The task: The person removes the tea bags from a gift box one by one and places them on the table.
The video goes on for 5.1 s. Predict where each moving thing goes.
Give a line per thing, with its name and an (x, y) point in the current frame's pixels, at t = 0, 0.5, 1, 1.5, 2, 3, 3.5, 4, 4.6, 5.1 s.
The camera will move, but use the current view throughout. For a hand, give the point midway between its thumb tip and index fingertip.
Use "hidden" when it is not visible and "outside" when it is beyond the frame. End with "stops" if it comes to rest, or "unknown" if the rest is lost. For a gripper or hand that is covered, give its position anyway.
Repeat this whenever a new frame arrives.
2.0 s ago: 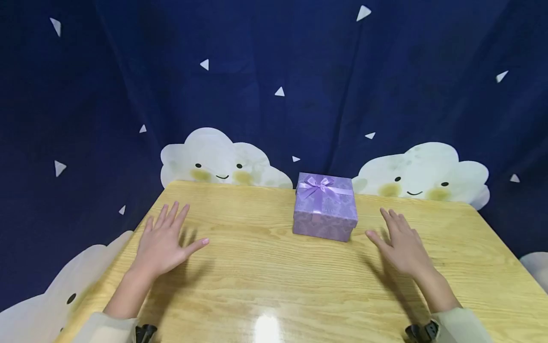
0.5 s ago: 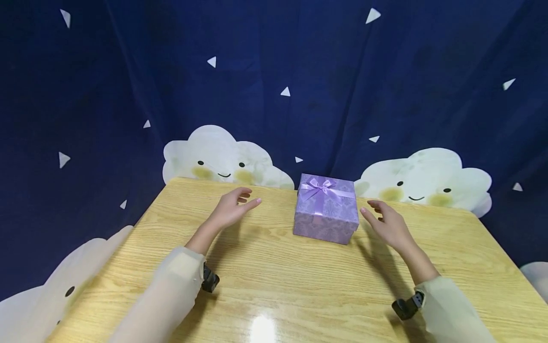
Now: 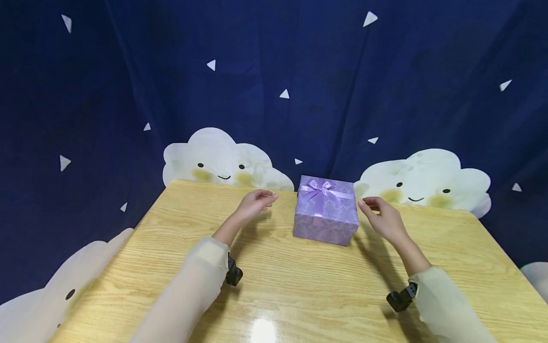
purple gift box lid with bow: (327, 201) (327, 201) (327, 202) (327, 203) (322, 208) (306, 223) (299, 229) (292, 235) (288, 240) (288, 240)
purple gift box base: (322, 232) (322, 232) (323, 231) (323, 232) (320, 239) (304, 258) (300, 266) (291, 273) (286, 281) (287, 281)
left hand: (277, 195) (286, 194) (300, 197) (302, 199) (295, 206) (279, 222) (271, 231) (262, 236) (258, 240) (257, 241)
right hand: (364, 201) (361, 198) (357, 203) (355, 206) (349, 211) (337, 228) (331, 234) (324, 241) (322, 246) (322, 246)

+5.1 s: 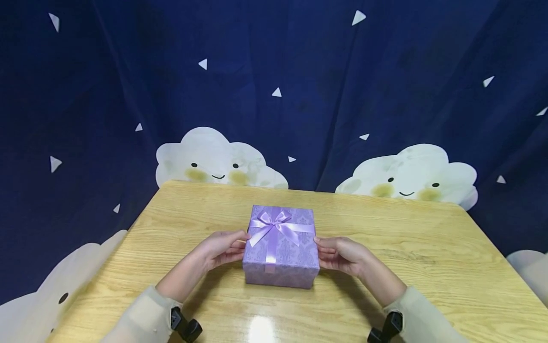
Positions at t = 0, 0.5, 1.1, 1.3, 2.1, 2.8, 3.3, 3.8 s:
purple gift box lid with bow: (282, 237) (282, 237) (283, 236) (283, 235) (285, 229) (289, 216) (297, 206) (308, 201)
left hand: (252, 239) (252, 240) (253, 239) (253, 238) (253, 231) (257, 217) (265, 208) (278, 200)
right hand: (315, 242) (316, 242) (317, 240) (317, 239) (320, 232) (325, 219) (331, 210) (342, 205)

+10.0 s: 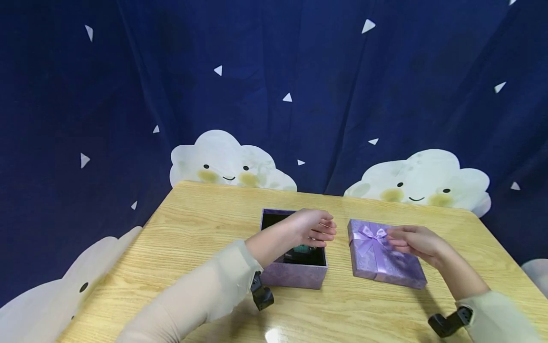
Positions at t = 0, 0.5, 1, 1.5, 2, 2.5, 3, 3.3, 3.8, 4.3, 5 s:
black tea bag with teal label: (301, 250) (301, 250) (301, 250) (301, 245) (303, 243) (309, 240) (314, 242) (313, 241) (308, 239) (298, 237) (285, 228)
left hand: (337, 223) (302, 218) (290, 224) (292, 231) (296, 228) (311, 225) (317, 233) (314, 232) (304, 229) (292, 226) (282, 216)
right hand: (391, 233) (368, 233) (347, 235) (331, 234) (324, 234) stops

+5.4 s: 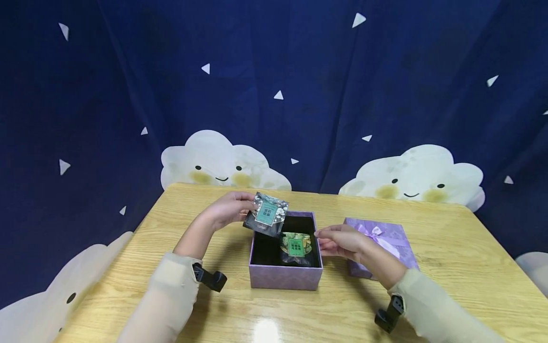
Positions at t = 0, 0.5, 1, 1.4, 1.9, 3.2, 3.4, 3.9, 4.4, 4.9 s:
black tea bag with teal label: (266, 214) (251, 199) (239, 196) (237, 201) (236, 203) (242, 210) stops
left hand: (261, 205) (246, 193) (234, 193) (231, 201) (231, 203) (238, 204) (239, 203) (240, 207) (236, 207) (235, 206)

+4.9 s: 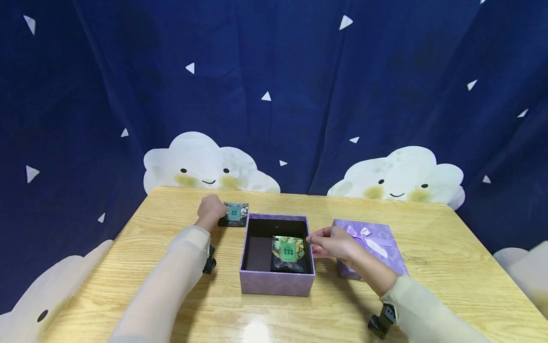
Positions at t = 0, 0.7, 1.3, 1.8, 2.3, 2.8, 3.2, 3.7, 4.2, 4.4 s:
left hand: (222, 210) (226, 205) (234, 205) (247, 206) (266, 210) (284, 225) (284, 231) (282, 234) (292, 231) (298, 236)

